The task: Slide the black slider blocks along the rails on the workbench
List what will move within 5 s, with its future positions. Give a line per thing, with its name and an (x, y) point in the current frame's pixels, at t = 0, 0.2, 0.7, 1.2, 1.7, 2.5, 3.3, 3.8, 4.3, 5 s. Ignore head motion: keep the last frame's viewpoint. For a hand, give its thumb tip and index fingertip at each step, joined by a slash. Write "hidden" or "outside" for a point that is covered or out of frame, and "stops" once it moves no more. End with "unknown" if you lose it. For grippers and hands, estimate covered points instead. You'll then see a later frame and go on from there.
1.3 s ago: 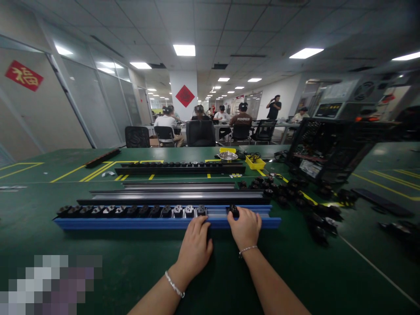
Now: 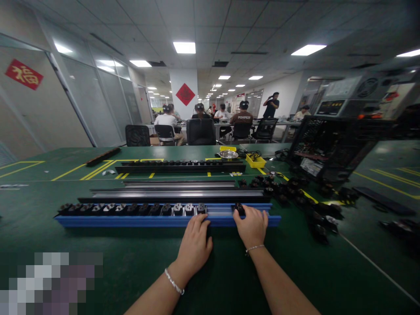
black slider block: (240, 209) (242, 210) (246, 210) (251, 209) (255, 209) (258, 209) (264, 210) (271, 210) (277, 211) (289, 212)
right hand: (238, 211)/(241, 208) (239, 210)/(242, 208) (243, 211)/(246, 208) (249, 210)/(251, 208) (252, 210)/(253, 209) (256, 211)/(258, 207) (261, 209)/(263, 208) (268, 209)/(270, 208) (274, 210)/(276, 208) (285, 210)/(287, 208)

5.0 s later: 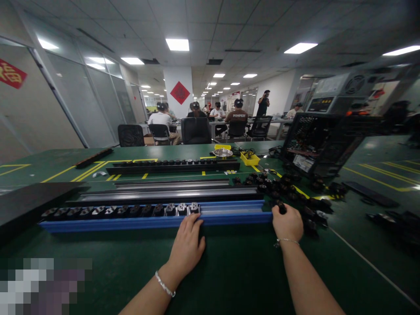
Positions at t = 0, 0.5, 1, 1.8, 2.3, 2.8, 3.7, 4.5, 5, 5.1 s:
black slider block: (281, 208) (274, 203) (271, 196) hidden hidden hidden hidden hidden hidden hidden
black slider block: (194, 207) (194, 207) (194, 207) (194, 207) (197, 209) (201, 208) (207, 207) (212, 207) (216, 207) (217, 207)
left hand: (200, 236)/(204, 221) (200, 236)/(204, 222) (200, 236)/(205, 222) (191, 230)/(194, 225) (190, 230)/(193, 229) (190, 230)/(193, 229) (190, 231)/(193, 227) (190, 230)/(193, 224) stops
right hand: (277, 206)/(279, 205) (270, 202)/(273, 201) (266, 196)/(271, 194) (211, 204)/(210, 200) (195, 210)/(199, 206) (199, 209)/(202, 207) (207, 209)/(209, 206) (211, 208)/(214, 205) (214, 209)/(217, 205) (215, 208)/(218, 205)

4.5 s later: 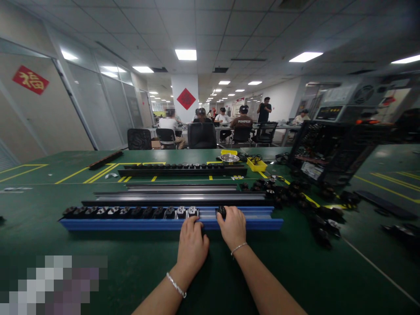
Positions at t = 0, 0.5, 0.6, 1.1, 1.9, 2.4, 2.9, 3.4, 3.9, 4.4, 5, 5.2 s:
black slider block: (222, 212) (226, 212) (227, 212) (228, 212) (233, 212) (236, 212) (238, 212) (241, 212) (245, 212) (247, 212) (250, 212) (251, 212)
right hand: (221, 213)/(223, 210) (224, 213)/(226, 210) (225, 213)/(227, 210) (225, 214)/(228, 210) (231, 213)/(233, 211) (235, 213)/(237, 210) (237, 213)/(238, 210) (239, 213)/(241, 210) (243, 213)/(245, 210) (244, 214)/(246, 212) (248, 214)/(250, 212) (248, 214)/(250, 212)

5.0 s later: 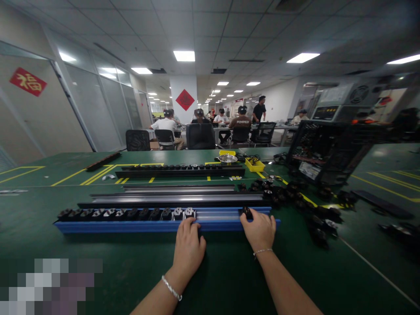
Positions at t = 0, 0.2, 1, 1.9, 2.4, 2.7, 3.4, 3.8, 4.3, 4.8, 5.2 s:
black slider block: (247, 213) (247, 213) (255, 213) (261, 213) (265, 213) (268, 213) (273, 213) (276, 214) (279, 214) (293, 216) (295, 215)
right hand: (245, 214)/(247, 213) (244, 214)/(247, 213) (253, 214)/(254, 213) (259, 213)/(260, 213) (261, 213)/(263, 212) (266, 214)/(267, 212) (272, 212)/(273, 211) (274, 212)/(276, 211) (277, 212)/(278, 210) (290, 214)/(293, 212) (291, 214)/(294, 214)

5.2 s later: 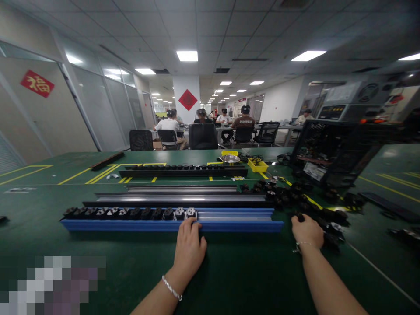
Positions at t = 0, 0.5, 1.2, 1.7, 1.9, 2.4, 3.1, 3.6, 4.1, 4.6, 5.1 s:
black slider block with silver top: (191, 213) (191, 213) (191, 213) (196, 212) (197, 214) (201, 214) (206, 213) (211, 213) (218, 214) (224, 213) (228, 214)
left hand: (199, 235)/(202, 226) (196, 234)/(196, 218) (197, 234)/(197, 216) (198, 232)/(197, 218) (195, 231)/(194, 217) (193, 234)/(195, 216) (195, 236)/(196, 217) stops
right hand: (295, 216)/(298, 216) (297, 213)/(302, 209) (240, 214)/(236, 209) (200, 216)/(202, 210) (196, 217)/(200, 214) (200, 215)/(202, 214) (205, 215)/(208, 214) (211, 215)/(214, 215) (218, 214)/(219, 215) (223, 214)/(225, 214) (227, 215)/(229, 215)

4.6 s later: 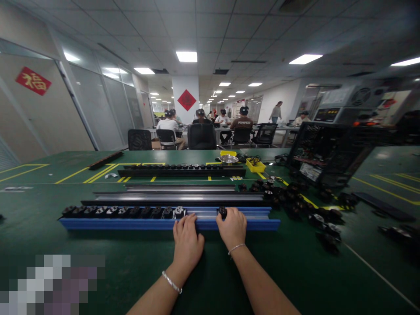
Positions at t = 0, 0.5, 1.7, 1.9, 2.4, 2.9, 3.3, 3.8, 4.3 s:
black slider block with silver top: (222, 212) (226, 212) (237, 212) (239, 212) (242, 212) (245, 212) (246, 212) (248, 212) (250, 213)
right hand: (222, 213)/(224, 213) (226, 213)/(228, 213) (236, 213)/(238, 214) (238, 213)/(240, 215) (240, 214)/(242, 215) (243, 214)/(245, 216) (244, 213)/(246, 216) (246, 214)/(247, 216) (248, 214)/(250, 213)

